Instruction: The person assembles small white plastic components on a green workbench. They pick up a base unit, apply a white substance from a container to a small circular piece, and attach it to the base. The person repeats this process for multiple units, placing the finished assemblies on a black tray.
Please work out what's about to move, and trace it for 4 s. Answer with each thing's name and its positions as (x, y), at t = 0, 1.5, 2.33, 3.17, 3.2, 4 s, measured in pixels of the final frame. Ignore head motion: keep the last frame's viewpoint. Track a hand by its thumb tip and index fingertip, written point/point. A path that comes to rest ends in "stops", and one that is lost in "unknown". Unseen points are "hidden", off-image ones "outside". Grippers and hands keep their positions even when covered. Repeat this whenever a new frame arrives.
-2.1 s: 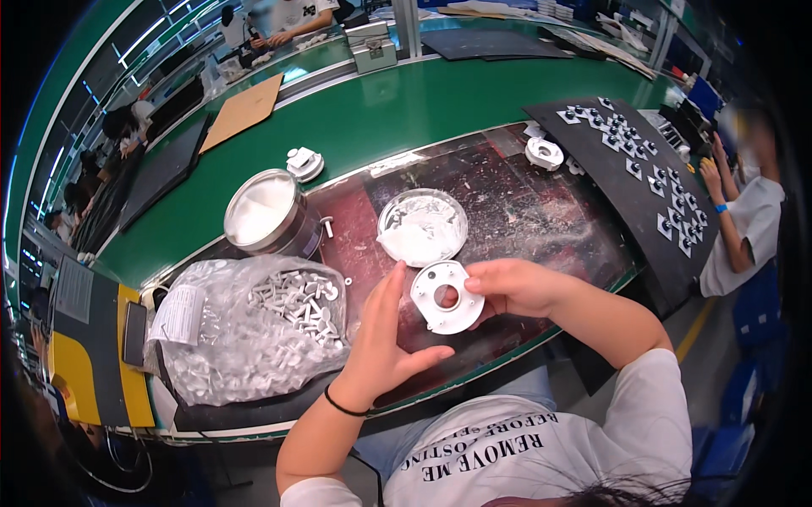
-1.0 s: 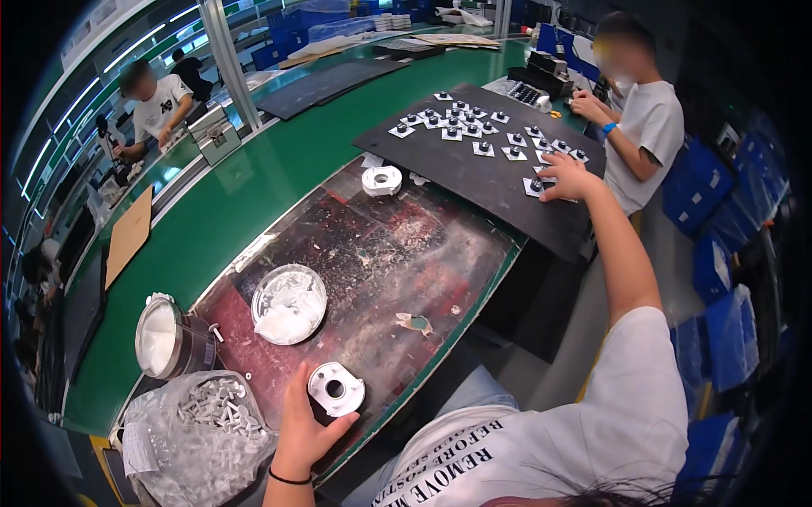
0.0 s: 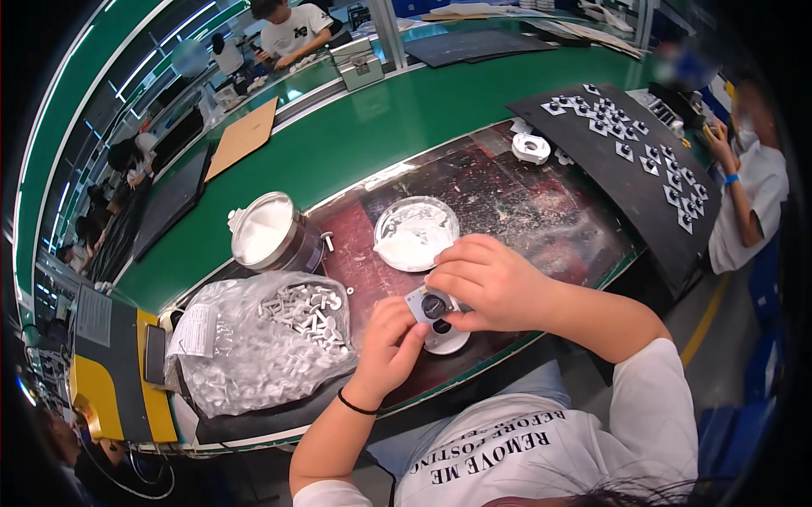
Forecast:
square plate with black lens: (430, 305) (431, 324) stops
left hand: (426, 326)/(424, 316) (451, 355)/(405, 274) (452, 356)/(411, 274) (453, 358)/(413, 275) (453, 358)/(413, 275) (410, 333)/(393, 285)
right hand: (457, 316)/(435, 283) (461, 345)/(442, 325) (463, 345)/(448, 326) (464, 345)/(449, 326) (464, 345)/(450, 326) (496, 313)/(484, 282)

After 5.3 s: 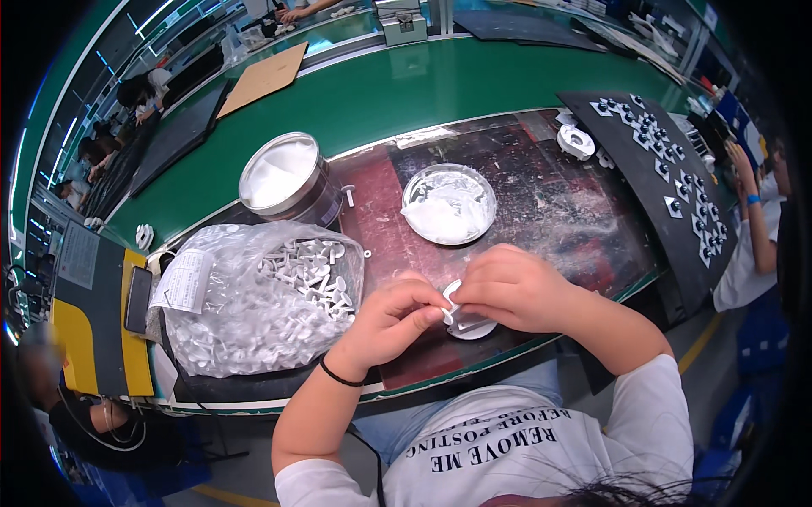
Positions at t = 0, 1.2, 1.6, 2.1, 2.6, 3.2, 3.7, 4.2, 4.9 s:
white round plastic base: (469, 317) (469, 317) (469, 317) (469, 317) (469, 317) (469, 317) (469, 317) (479, 309) (438, 126)
square plate with black lens: (468, 314) (468, 314) (468, 314) (468, 314) (468, 314) (468, 314) (468, 314) (480, 301) (434, 111)
white flat-headed plastic pin: (449, 313) (473, 185) (476, 184) (476, 187) (485, 191) (473, 269) (465, 278) (467, 282) (412, 90)
left hand: (439, 314)/(444, 308) (434, 299)/(445, 291) (434, 301)/(445, 292) (435, 302)/(444, 293) (434, 302)/(444, 284) (469, 343)/(445, 247) (468, 342)/(440, 247) (470, 342)/(445, 246) (455, 311)/(409, 233)
right hand: (469, 314)/(460, 301) (507, 187)/(495, 181) (506, 187)/(496, 182) (506, 187)/(496, 183) (508, 201)/(503, 196) (474, 286)/(466, 274) (485, 294)/(468, 273) (512, 301)/(495, 279) (473, 119)/(471, 119)

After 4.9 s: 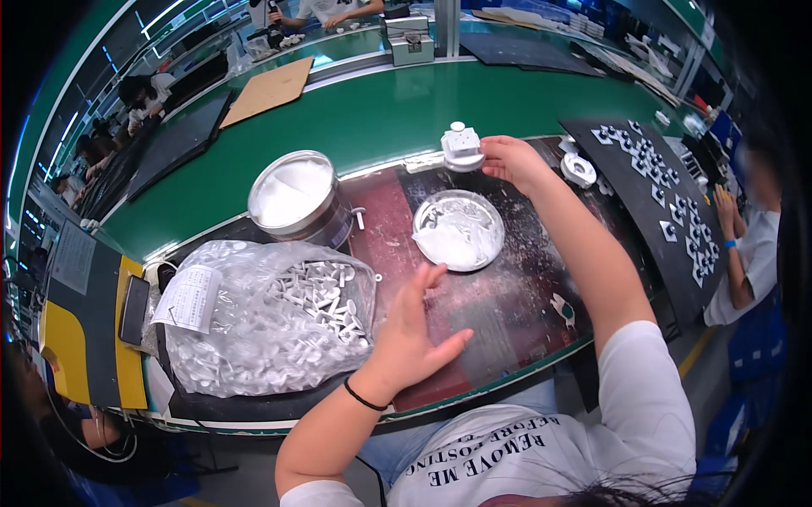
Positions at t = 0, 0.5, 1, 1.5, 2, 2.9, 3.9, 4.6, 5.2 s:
white round plastic base: (463, 157) (438, 128) (392, 145) stops
square plate with black lens: (462, 143) (437, 117) (392, 135) stops
white flat-headed plastic pin: (458, 127) (432, 104) (396, 124) stops
white round plastic base: (579, 170) (579, 170) (578, 169) (573, 171) (519, 286) (491, 321) stops
square plate with black lens: (669, 231) (669, 231) (669, 231) (669, 231) (669, 231) (669, 231) (639, 223) (454, 327) (496, 320)
left hand: (465, 335)/(428, 260) (462, 337)/(443, 269) (455, 334)/(440, 266) (451, 334)/(446, 271) (453, 332)/(459, 293) (405, 298)/(407, 279) (424, 312)/(424, 299) (435, 336)/(454, 334) (483, 354)/(466, 273)
right hand: (482, 146)/(480, 146) (464, 125)/(465, 129) (580, 151)/(578, 146) (572, 189)/(573, 171) (529, 260)/(516, 271) (572, 239)/(571, 228) (635, 246)/(648, 227) (478, 357)/(444, 296) (508, 335)/(492, 306)

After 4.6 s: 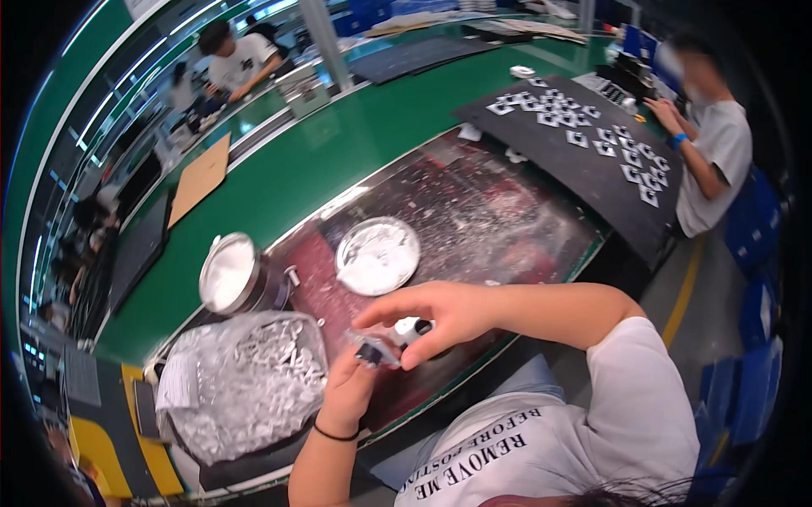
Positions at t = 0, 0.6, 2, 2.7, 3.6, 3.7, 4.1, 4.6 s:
square plate with black lens: (373, 349) (417, 329) (421, 330) stops
left hand: (366, 361)/(390, 353) (432, 361)/(382, 296) (432, 358)/(388, 297) (346, 342)/(332, 321) (326, 302)/(305, 282) (327, 298)/(301, 280) (329, 294)/(305, 280) (300, 289)/(298, 285)
right hand: (404, 369)/(358, 324) (443, 337)/(415, 317) (446, 337)/(433, 332) (470, 319)/(462, 313) (456, 317)/(449, 310) (457, 319)/(448, 312) (459, 320)/(451, 313) (459, 311)/(452, 303)

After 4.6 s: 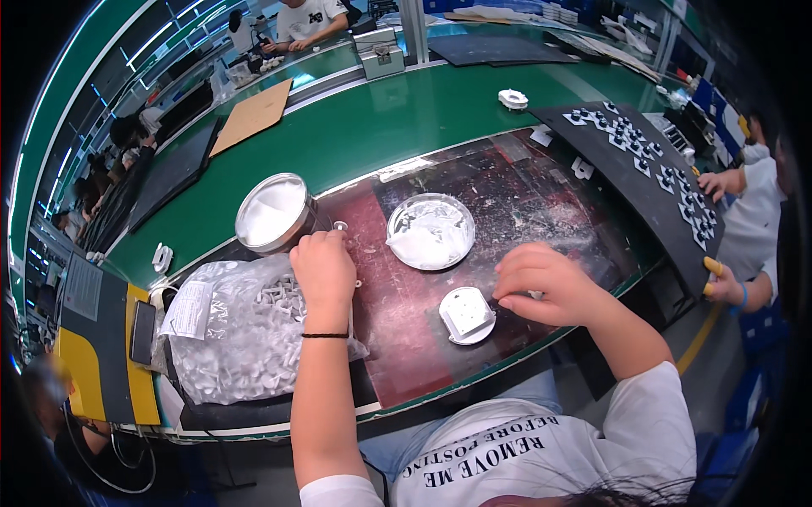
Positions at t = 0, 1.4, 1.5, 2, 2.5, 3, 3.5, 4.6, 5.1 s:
white flat-headed plastic pin: (340, 227) (486, 245) (511, 223) (471, 222) (469, 227) (469, 230) (476, 229) (461, 285) (461, 295)
left hand: (343, 243)/(342, 238) (424, 278)/(408, 256) (406, 264)/(393, 247) (390, 257)/(385, 245) (394, 258)/(391, 247) (392, 259)/(390, 247) (391, 257)/(391, 247) (394, 259)/(396, 248) (419, 322)/(425, 326)
right hand: (507, 305)/(502, 295) (485, 258)/(477, 243) (512, 239)/(507, 222) (482, 230)/(476, 222) (486, 236)/(476, 227) (487, 240)/(477, 230) (489, 237)/(480, 228) (465, 297)/(460, 289) (506, 300)/(498, 294)

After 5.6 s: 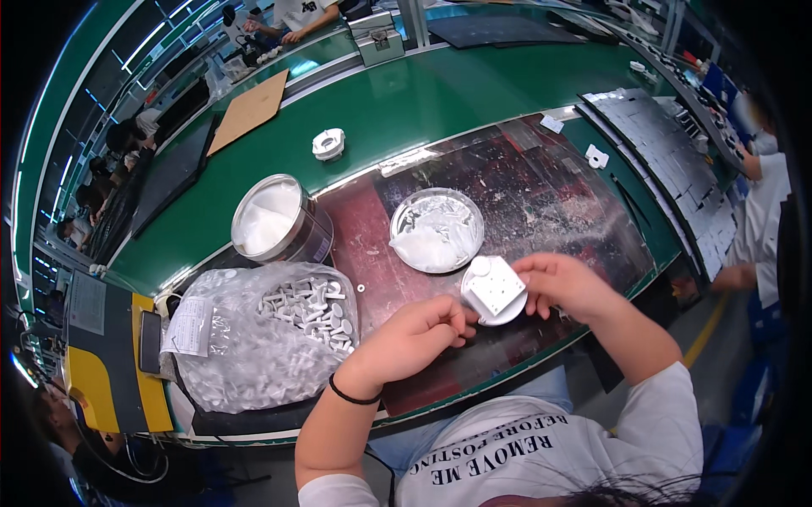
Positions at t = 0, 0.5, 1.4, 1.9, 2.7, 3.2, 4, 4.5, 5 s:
white round plastic base: (494, 294) (430, 123) (336, 164) (336, 164) (336, 164) (336, 164) (336, 164) (336, 164) hidden
square plate with black lens: (495, 285) (428, 112) (332, 155) (332, 155) (332, 155) (332, 155) (332, 155) (332, 155) hidden
white flat-headed plastic pin: (481, 265) (424, 101) (335, 138) (335, 138) (335, 138) (335, 138) (335, 138) (335, 138) hidden
white round plastic base: (329, 144) (329, 144) (277, 165) (440, 257) (495, 342) (507, 342) (505, 337) (496, 328) (496, 329)
left hand: (453, 329)/(459, 333) (449, 326)/(452, 323) (473, 330)/(477, 319) (460, 335)/(463, 327) (477, 367)/(477, 310) (478, 367)/(476, 310) (471, 369)/(467, 295) stops
right hand: (517, 274)/(502, 273) (447, 114)/(447, 120) (313, 166)/(310, 153) (471, 189)/(442, 196) (509, 331)/(500, 300) (506, 366)/(493, 307) (498, 368)/(493, 306) (499, 366)/(499, 301) (512, 357)/(512, 295)

